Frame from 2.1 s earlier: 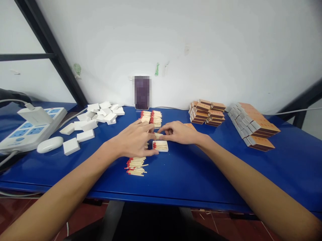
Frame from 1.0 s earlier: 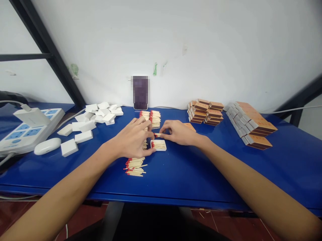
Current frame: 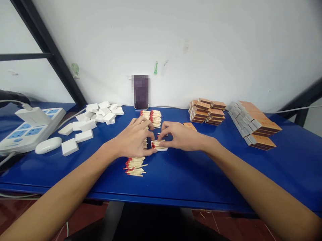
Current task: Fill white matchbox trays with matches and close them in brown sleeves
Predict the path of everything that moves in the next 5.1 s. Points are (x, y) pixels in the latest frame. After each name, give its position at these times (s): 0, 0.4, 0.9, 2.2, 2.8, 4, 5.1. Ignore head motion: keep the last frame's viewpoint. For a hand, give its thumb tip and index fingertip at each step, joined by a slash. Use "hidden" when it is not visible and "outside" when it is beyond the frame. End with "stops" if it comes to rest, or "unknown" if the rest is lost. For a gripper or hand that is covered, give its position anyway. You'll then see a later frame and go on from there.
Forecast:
small bunch of red-tipped matches: hidden hidden hidden hidden hidden (156, 124) (159, 133)
left hand: (157, 152)/(153, 143) (157, 151)/(153, 145) (157, 153)/(153, 144) (158, 154)/(152, 146) (157, 152)/(160, 138) (156, 154)/(153, 148) (145, 135)/(147, 137)
right hand: (159, 146)/(158, 144) (161, 146)/(162, 147) (163, 146)/(164, 147) (163, 135)/(165, 137) (165, 138)/(166, 140) (157, 128)/(157, 127) (162, 133)/(163, 136)

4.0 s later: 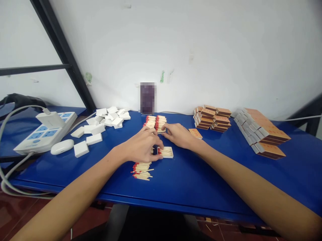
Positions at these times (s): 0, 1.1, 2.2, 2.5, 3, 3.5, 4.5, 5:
small bunch of red-tipped matches: (162, 130) (165, 138) (165, 139) (165, 140) (165, 139) (165, 140) (167, 144) (167, 143)
left hand: (163, 159)/(160, 153) (152, 140)/(154, 142) (154, 139)/(155, 142) (154, 139)/(155, 141) (153, 136)/(156, 139) (154, 138)/(156, 140) (162, 154)/(161, 148) (163, 157)/(161, 150)
right hand: (163, 134)/(162, 132) (168, 139)/(169, 142) (169, 137)/(168, 140) (169, 137)/(168, 141) (167, 135)/(163, 136) (169, 137)/(168, 141) (168, 144)/(170, 145) (170, 143)/(170, 144)

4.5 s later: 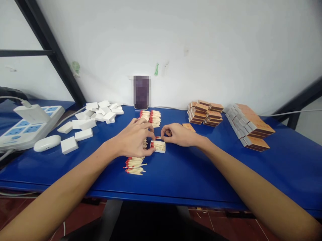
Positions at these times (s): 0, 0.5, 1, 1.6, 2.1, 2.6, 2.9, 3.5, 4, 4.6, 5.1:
small bunch of red-tipped matches: (160, 138) (161, 138) (163, 136) (162, 138) (162, 139) (162, 139) (162, 139) (163, 139) (164, 140) (167, 141) (168, 143)
left hand: (155, 149)/(154, 143) (156, 151)/(154, 144) (157, 150)/(153, 143) (157, 156)/(154, 148) (157, 156)/(157, 144) (157, 152)/(164, 149) (158, 153)/(162, 147) (158, 152)/(162, 148) (158, 152)/(163, 146) stops
right hand: (162, 139)/(163, 139) (163, 137)/(164, 139) (164, 135)/(166, 137) (168, 135)/(168, 137) (171, 135)/(173, 140) (173, 135)/(172, 136) (170, 131)/(171, 133) (163, 135)/(163, 138) (165, 140)/(165, 141) (171, 142)/(172, 144) (172, 144)/(174, 146)

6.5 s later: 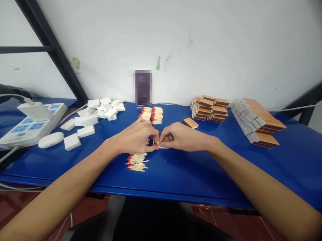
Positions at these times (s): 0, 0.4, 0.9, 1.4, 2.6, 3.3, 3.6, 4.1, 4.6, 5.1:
brown matchbox sleeve: (191, 123) (191, 123) (191, 123) (186, 122) (170, 142) (173, 143) (273, 132) (271, 134) (270, 135) (269, 137)
left hand: (158, 148)/(155, 143) (159, 149)/(157, 142) (160, 149)/(159, 141) (160, 147)/(160, 139) (160, 152)/(166, 141) (165, 155)/(166, 144) (161, 140)/(164, 140) (158, 134)/(159, 137) (135, 110)/(135, 111) (120, 112)/(123, 105)
right hand: (161, 146)/(163, 148) (165, 144)/(166, 146) (163, 142)/(167, 142) (177, 123)/(179, 118) (172, 151)/(167, 141) (175, 151)/(170, 142) (266, 138)/(267, 127) (273, 139)/(267, 133) (230, 119)/(225, 109) (227, 117)/(221, 112)

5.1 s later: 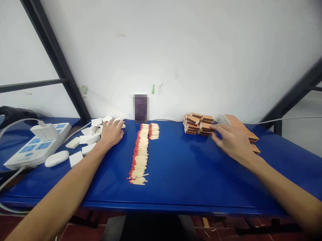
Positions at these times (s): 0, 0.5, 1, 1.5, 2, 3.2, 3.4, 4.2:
white matchbox tray: (121, 125) (126, 120) (161, 156) stops
brown matchbox sleeve: (206, 127) (200, 144) stops
left hand: (122, 129)/(125, 123) (127, 122)/(128, 119) (165, 148)/(166, 147) (144, 125)/(135, 135) (141, 133)/(132, 140) (144, 134)/(148, 134) (144, 136)/(149, 137) (141, 133)/(146, 133)
right hand: (213, 132)/(209, 127) (195, 142)/(194, 143) (162, 138)/(159, 139) (160, 139)/(157, 141) (159, 140)/(157, 139) (159, 140)/(160, 143) (159, 137)/(157, 136) (158, 138)/(154, 138)

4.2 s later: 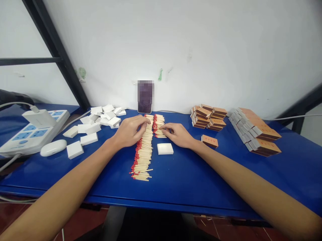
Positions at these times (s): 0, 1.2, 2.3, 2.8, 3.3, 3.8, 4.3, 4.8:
left hand: (145, 125)/(150, 125) (138, 130)/(147, 132) (135, 121)/(139, 124) stops
right hand: (163, 131)/(159, 131) (165, 137)/(164, 138) (165, 136)/(163, 137) (164, 138)/(162, 140) (164, 137)/(158, 138) (165, 138)/(160, 140) (164, 137)/(161, 139) (164, 140)/(163, 141)

